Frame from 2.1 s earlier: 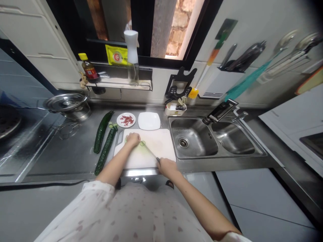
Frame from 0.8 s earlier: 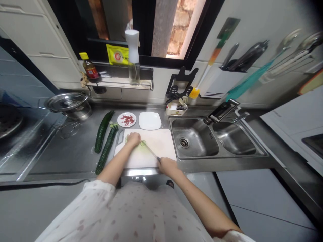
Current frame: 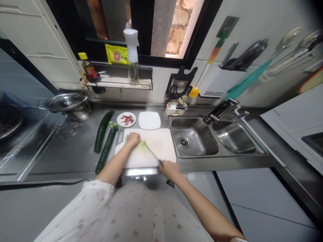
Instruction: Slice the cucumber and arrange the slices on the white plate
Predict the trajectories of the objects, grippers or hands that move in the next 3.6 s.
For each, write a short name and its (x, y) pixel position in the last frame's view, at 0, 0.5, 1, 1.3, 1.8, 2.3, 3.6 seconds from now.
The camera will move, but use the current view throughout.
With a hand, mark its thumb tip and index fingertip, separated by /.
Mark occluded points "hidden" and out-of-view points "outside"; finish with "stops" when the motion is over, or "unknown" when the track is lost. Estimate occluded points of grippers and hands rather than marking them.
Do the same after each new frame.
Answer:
kitchen knife with black handle: (155, 156) (156, 157) (157, 159) (158, 159) (157, 159) (157, 159) (169, 146)
thin cucumber slice: (143, 143) (143, 143) (144, 143) (136, 143) (126, 155) (127, 155) (128, 150)
left hand: (139, 140)/(139, 140) (141, 141)/(141, 141) (141, 141)/(142, 141) (134, 142)/(133, 142) (125, 154)/(124, 154) (123, 155)/(123, 153) (127, 151)/(127, 149)
right hand: (159, 164)/(162, 166) (162, 166)/(164, 167) (163, 168)/(166, 169) (163, 168)/(166, 169) (163, 168)/(166, 169) (163, 167)/(165, 169) (170, 153)/(174, 154)

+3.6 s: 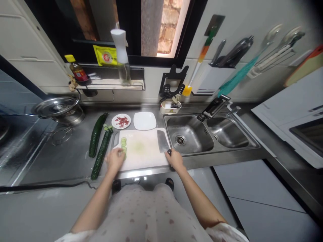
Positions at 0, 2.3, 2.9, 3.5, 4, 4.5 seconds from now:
white square plate: (145, 121) (144, 132) (143, 145) stops
left hand: (123, 153)/(123, 151) (133, 141)/(133, 142) (131, 156)/(131, 157) (131, 159)/(130, 159) (129, 158)/(129, 159) (121, 159)/(118, 158)
right hand: (167, 152)/(170, 153) (157, 138)/(157, 138) (157, 153)/(158, 152) (157, 155)/(156, 155) (156, 154)/(157, 153) (158, 152)/(159, 148)

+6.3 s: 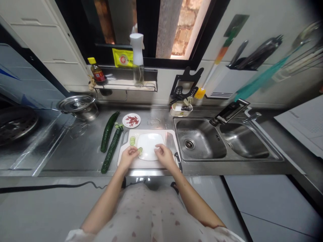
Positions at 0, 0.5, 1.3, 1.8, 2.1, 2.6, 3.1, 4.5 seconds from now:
thin cucumber slice: (140, 151) (145, 149) (147, 144) (147, 143) (148, 143) (149, 141) (150, 141) (151, 138)
left hand: (140, 151)/(137, 150) (145, 150)/(142, 148) (145, 142)/(144, 145) (147, 141)/(145, 140) (148, 142)/(145, 139) (151, 142)/(147, 136) (151, 141)/(149, 135) (149, 138)/(151, 137)
right hand: (156, 150)/(155, 147) (147, 147)/(146, 145) (149, 143)/(149, 145) (150, 143)/(148, 144) (150, 143)/(148, 145) (152, 143)/(151, 144) stops

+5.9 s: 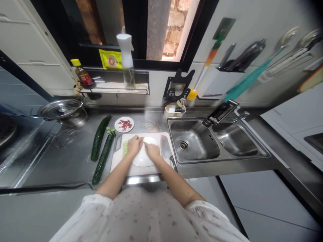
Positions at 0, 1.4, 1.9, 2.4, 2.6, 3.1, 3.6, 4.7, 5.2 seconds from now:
thin cucumber slice: hidden hidden (125, 160) (125, 160) (125, 160) (125, 160) (132, 154) (134, 153) (136, 153)
left hand: (143, 141)/(144, 138) (131, 154)/(131, 151) (123, 160)/(120, 158) (124, 161)/(121, 160) (124, 161)/(121, 160) (124, 160)/(122, 159) (131, 155)/(128, 153) (133, 150)/(135, 154) (135, 150)/(137, 152)
right hand: (146, 145)/(146, 145) (146, 144)/(145, 142) (147, 140)/(146, 140) (154, 148)/(151, 148) (154, 150)/(151, 151) (152, 153)/(150, 153) (143, 149)/(141, 147) (137, 148)/(137, 151) (137, 150)/(136, 152)

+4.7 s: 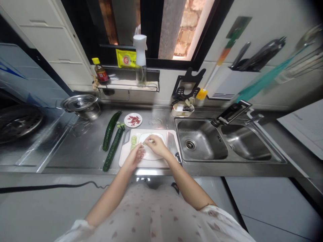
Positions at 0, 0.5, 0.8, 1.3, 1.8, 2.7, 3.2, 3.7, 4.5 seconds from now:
thin cucumber slice: (142, 145) (144, 145) (144, 143) (144, 144) (145, 143) (151, 136) stops
left hand: (141, 142)/(143, 147) (144, 142)/(145, 144) (144, 143)/(143, 141) (145, 144)/(140, 137) (145, 144)/(140, 137) (148, 137)/(148, 138) (148, 138)/(148, 139) (148, 138)/(148, 139) (150, 142)/(153, 138)
right hand: (146, 141)/(145, 143) (146, 142)/(145, 144) (146, 142)/(146, 145) (147, 141)/(146, 144) (147, 142)/(147, 144) (155, 135)/(155, 136) stops

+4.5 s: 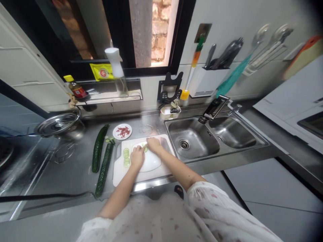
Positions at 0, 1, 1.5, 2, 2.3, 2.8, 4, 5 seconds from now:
thin cucumber slice: hidden hidden hidden hidden hidden (127, 161) (127, 164) (138, 154)
left hand: (143, 151)/(145, 147) (143, 151)/(145, 148) (143, 151)/(145, 149) (143, 151)/(146, 147) (140, 152)/(143, 147) (132, 165)/(134, 162) (126, 166)/(123, 164) (137, 155)/(136, 153)
right hand: (147, 144)/(148, 142) (150, 143)/(150, 141) (148, 146)/(149, 146) (147, 147)/(147, 148) (148, 149)/(146, 147) (151, 158)/(149, 155) (153, 162)/(150, 159) (140, 153)/(138, 151)

